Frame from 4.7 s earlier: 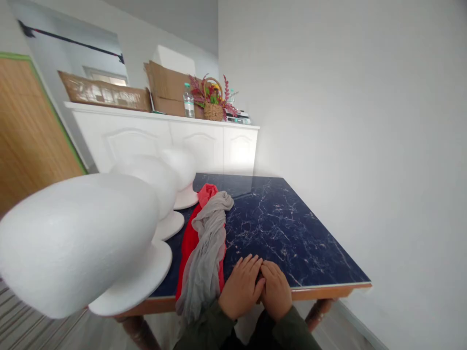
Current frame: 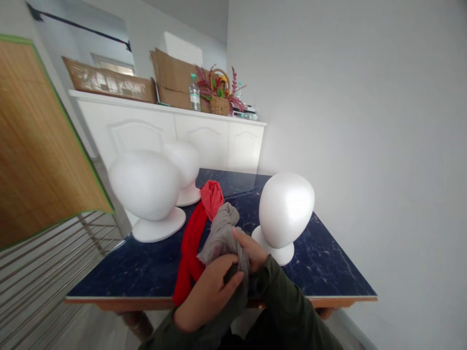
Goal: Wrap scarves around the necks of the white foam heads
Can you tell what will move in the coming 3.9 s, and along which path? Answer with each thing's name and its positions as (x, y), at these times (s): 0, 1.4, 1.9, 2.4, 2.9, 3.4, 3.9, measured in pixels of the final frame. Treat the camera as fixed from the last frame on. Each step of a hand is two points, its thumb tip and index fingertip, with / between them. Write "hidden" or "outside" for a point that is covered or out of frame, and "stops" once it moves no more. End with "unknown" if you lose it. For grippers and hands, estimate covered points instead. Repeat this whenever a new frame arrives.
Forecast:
gray scarf: (223, 245) (294, 300) (301, 289) (279, 281) (266, 246) (251, 274) (253, 297)
left hand: (235, 268)/(237, 260) (246, 280)/(253, 261) (249, 290)/(253, 257) (218, 253)/(228, 247) (216, 209)/(227, 212) (231, 246)/(251, 212) (235, 262)/(256, 227)

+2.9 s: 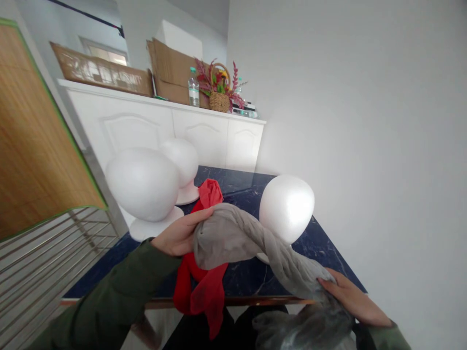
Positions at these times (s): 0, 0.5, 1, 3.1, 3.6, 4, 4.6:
gray scarf: (269, 249) (254, 277) (256, 299) (301, 257) (299, 267) (280, 267) (280, 268)
left hand: (219, 212)/(230, 214) (237, 251)/(255, 216) (239, 266)/(259, 231) (258, 262)/(268, 262) (286, 274)/(293, 269) (292, 271)/(297, 259) (283, 277)/(286, 253)
right hand: (318, 276)/(309, 270) (288, 307)/(274, 264) (290, 258)/(276, 261) unknown

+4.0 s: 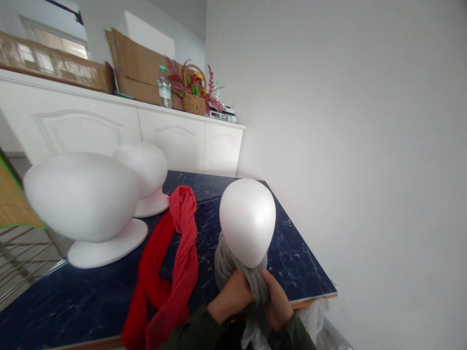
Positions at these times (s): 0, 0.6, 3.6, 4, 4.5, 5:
white foam head: (247, 226) (247, 226) (247, 226) (243, 217) (270, 182) (268, 185)
gray scarf: (252, 280) (253, 281) (233, 302) (233, 309) (274, 236) (274, 237)
left hand: (264, 283)/(270, 269) (256, 291)/(260, 263) (213, 274)/(200, 244) (241, 256)/(233, 229) (266, 205)/(263, 191) (243, 231)/(243, 223)
right hand: (260, 271)/(248, 268) (262, 279)/(261, 284) (249, 278)/(259, 252) (236, 262)/(247, 233) unknown

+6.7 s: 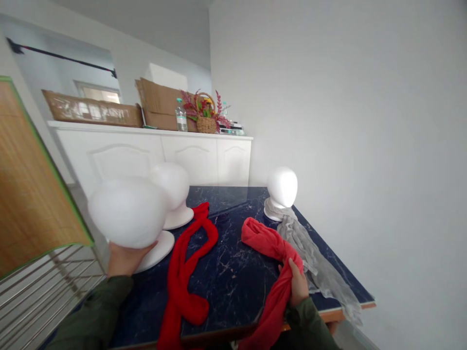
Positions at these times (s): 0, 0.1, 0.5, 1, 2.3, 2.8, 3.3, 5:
coral pink scarf: (281, 264) (282, 263) (308, 272) (344, 285) outside (265, 196) (225, 264) (233, 273)
right hand: (289, 257)/(286, 256) (290, 258)/(287, 257) (319, 273)/(311, 269) (357, 288)/(346, 281) (358, 306)/(340, 292) (264, 174)/(265, 178) (258, 258)/(260, 244) (231, 285)/(229, 278)

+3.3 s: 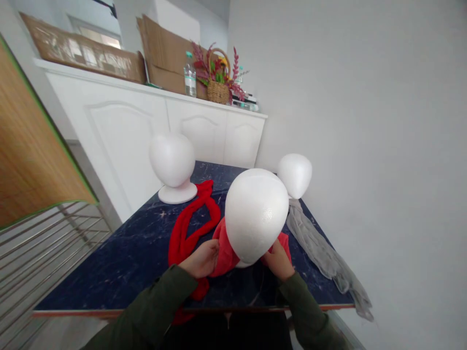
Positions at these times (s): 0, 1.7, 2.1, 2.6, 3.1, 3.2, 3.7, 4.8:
white foam head: (255, 219) (255, 219) (255, 219) (255, 219) (227, 204) (260, 201) (233, 199) (311, 206)
coral pink scarf: (226, 251) (235, 261) (242, 251) (230, 257) (230, 251) (245, 240) (232, 243) (301, 243)
left hand: (228, 247)/(240, 242) (250, 260)/(254, 258) (242, 250)/(244, 250) outside (239, 261)/(218, 227) (252, 253)/(231, 221) (230, 233)/(215, 218) (272, 243)/(271, 224)
right hand: (260, 249)/(263, 234) (231, 272)/(229, 264) (257, 252)/(256, 260) (248, 246)/(246, 246) (242, 251)/(236, 233) (249, 253)/(243, 238) (243, 237)/(244, 217) (311, 241)/(313, 231)

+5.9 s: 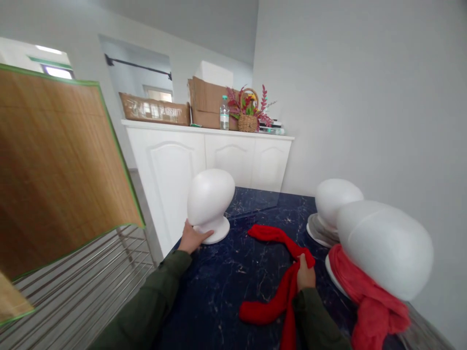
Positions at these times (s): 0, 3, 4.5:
white foam head: (209, 203) (270, 274) (270, 274)
red scarf: (293, 267) (215, 284) outside
left hand: (211, 230)/(199, 218) (209, 244)/(208, 252) (253, 314)/(256, 317)
right hand: (303, 252)/(298, 255) (288, 286)/(287, 276) (283, 317)/(282, 321)

